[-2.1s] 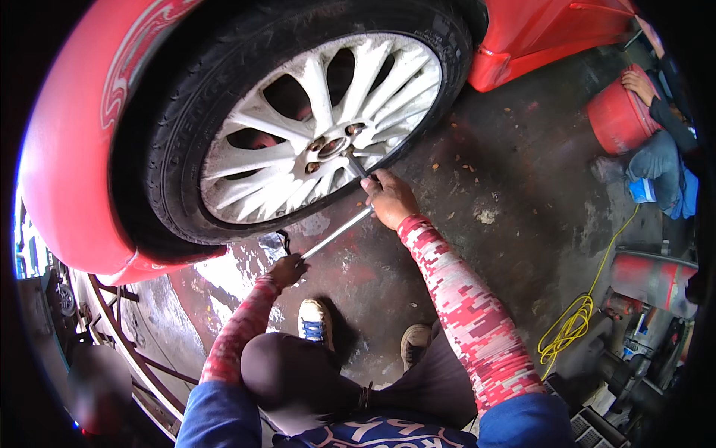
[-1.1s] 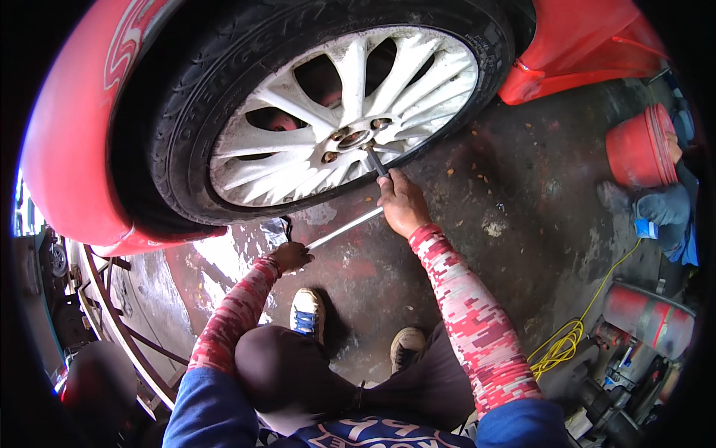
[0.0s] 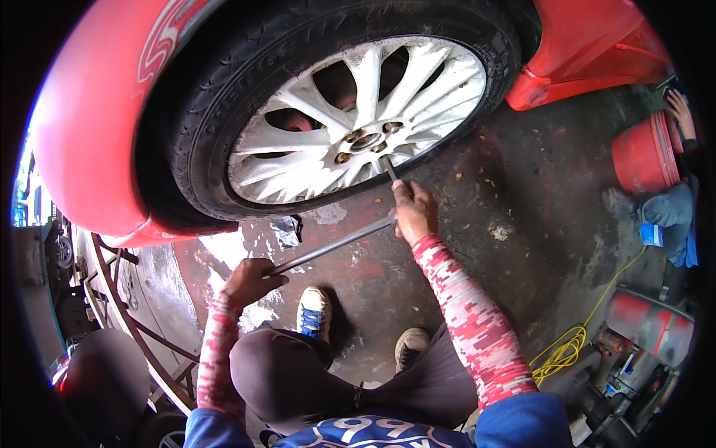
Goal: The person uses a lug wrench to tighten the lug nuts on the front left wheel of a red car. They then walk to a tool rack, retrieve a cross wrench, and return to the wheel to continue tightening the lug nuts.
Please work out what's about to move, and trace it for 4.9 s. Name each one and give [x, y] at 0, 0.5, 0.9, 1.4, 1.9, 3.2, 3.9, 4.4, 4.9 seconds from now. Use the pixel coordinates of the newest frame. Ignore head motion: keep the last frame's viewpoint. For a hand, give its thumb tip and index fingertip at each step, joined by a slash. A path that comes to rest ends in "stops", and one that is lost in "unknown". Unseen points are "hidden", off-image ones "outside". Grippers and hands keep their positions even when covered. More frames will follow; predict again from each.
long silver socket lug wrench: [336, 244] [314, 232] [313, 233] [314, 238] [352, 228] [369, 149] [304, 244] [347, 233] [344, 252]
left hand: [283, 281]/[274, 278] [226, 282]/[227, 252] [217, 287]/[221, 254] [248, 280]/[226, 277] [320, 254]/[312, 250] [473, 1]/outside [180, 314]/[173, 258] [305, 267]/[299, 248] [302, 271]/[301, 264]
right hand: [396, 184]/[395, 199] [395, 170]/[383, 180] [386, 168]/[379, 175] [389, 169]/[386, 177] [388, 174]/[394, 177] [391, 167]/[384, 174] [387, 166]/[382, 177] [385, 179]/[395, 176] [386, 202]/[393, 204]

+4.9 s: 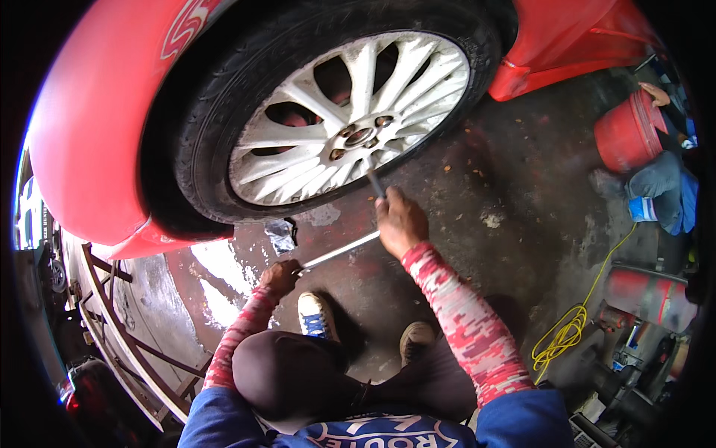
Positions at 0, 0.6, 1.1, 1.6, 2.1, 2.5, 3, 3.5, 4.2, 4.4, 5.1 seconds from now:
long silver socket lug wrench: [341, 250] [321, 230] [361, 242] [377, 274] [367, 281] [368, 296] stops
left hand: [300, 275]/[298, 268] [244, 290]/[232, 286] [321, 263]/[309, 252] [327, 296]/[326, 284] [307, 341]/[306, 338] [260, 357]/[250, 352] outside [573, 425]/[564, 410] unknown
right hand: [380, 196]/[388, 198] [410, 158]/[407, 167] [427, 215]/[432, 217] [386, 301]/[398, 292] outside outside outside outside outside unknown

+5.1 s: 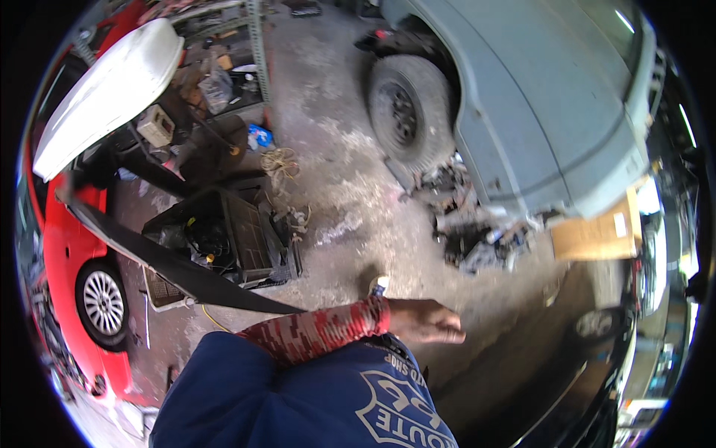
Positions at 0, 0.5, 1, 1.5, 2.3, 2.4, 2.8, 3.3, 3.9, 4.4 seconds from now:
left hand: [458, 337]/[451, 335] [422, 188]/[413, 185] [322, 51]/[319, 52] outside outside outside outside/[228, 0] outside/[224, 2] outside/[228, 0] outside
right hand: [416, 383]/[415, 381] [446, 251]/[444, 248] [350, 82]/[349, 82] outside outside outside outside outside [185, 8]/[184, 6] [188, 2]/[188, 0]

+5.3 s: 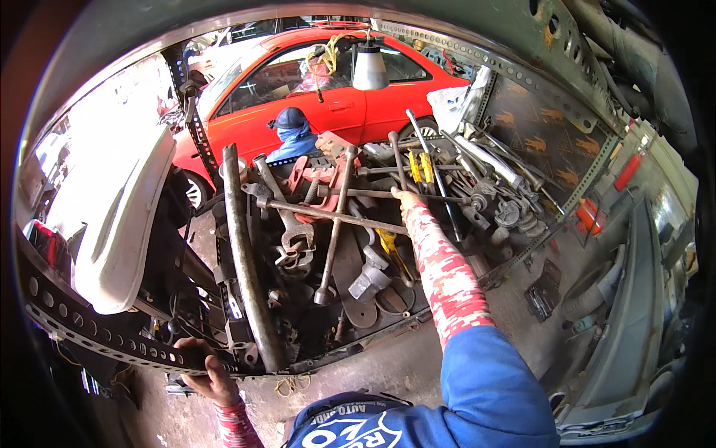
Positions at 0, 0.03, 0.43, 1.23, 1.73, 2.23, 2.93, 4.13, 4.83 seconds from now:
dark rusty cross wrench: [405, 196] [404, 195] [430, 152] [511, 267] [425, 429] outside hidden hidden hidden
left hand: [207, 357]/[188, 339] [208, 357]/[188, 338] [206, 355]/[184, 336] [221, 352]/[190, 325] [164, 396]/[166, 377] [147, 430]/[152, 426] unknown
right hand: [392, 187]/[399, 199] [392, 188]/[399, 199] [426, 145]/[432, 149] [519, 264]/[510, 269] [436, 431]/[435, 412] outside/[261, 435] [94, 404]/[99, 391] [47, 339]/[49, 336] [54, 291]/[54, 295]

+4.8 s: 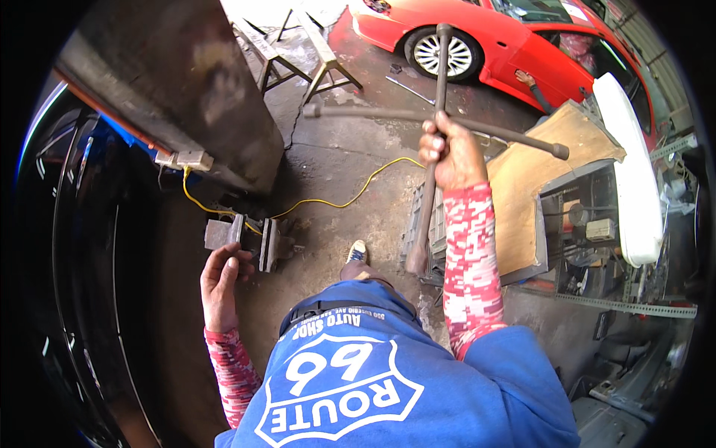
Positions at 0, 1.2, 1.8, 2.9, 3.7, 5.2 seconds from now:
dark rusty cross wrench: [439, 119] [438, 78] [459, 68] [454, 63] [453, 73] [457, 84]
left hand: [237, 259]/[241, 244] [351, 16]/[358, 21] [412, 5]/[413, 12] [438, 55]/[431, 57] [434, 68]/[430, 68] [439, 85]/[438, 88]
right hand: [441, 109]/[435, 119] [441, 60]/[427, 56] [462, 56]/[453, 53] [454, 72]/[458, 79] [448, 81]/[447, 86] [451, 88]/[447, 89]

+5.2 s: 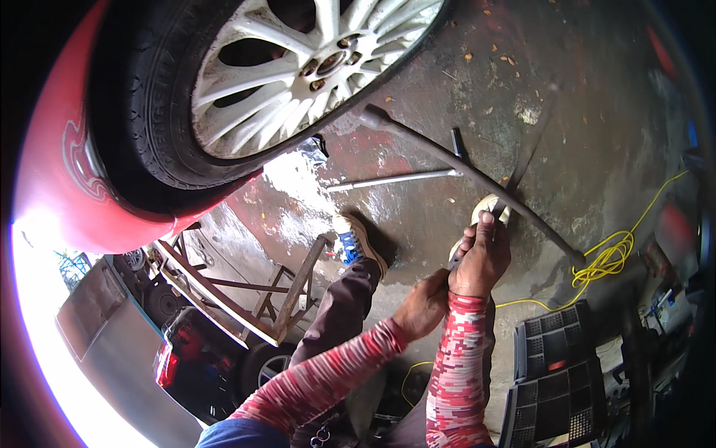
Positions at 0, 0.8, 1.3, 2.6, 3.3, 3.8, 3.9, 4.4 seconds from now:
dark rusty cross wrench: [505, 197] [460, 166] [451, 173] [446, 156] [451, 149] [395, 162] stops
left hand: [453, 292]/[454, 276] [391, 240]/[367, 247] [371, 247]/[354, 250] [384, 206]/[369, 214] [398, 209]/[369, 189] [108, 319]/[104, 309] [42, 302]/[33, 281] unknown
right hand: [490, 214]/[479, 217] [487, 213]/[484, 224] [476, 221]/[474, 234] [464, 175]/[467, 199] [558, 123]/[565, 133] [494, 297]/[506, 241] unknown

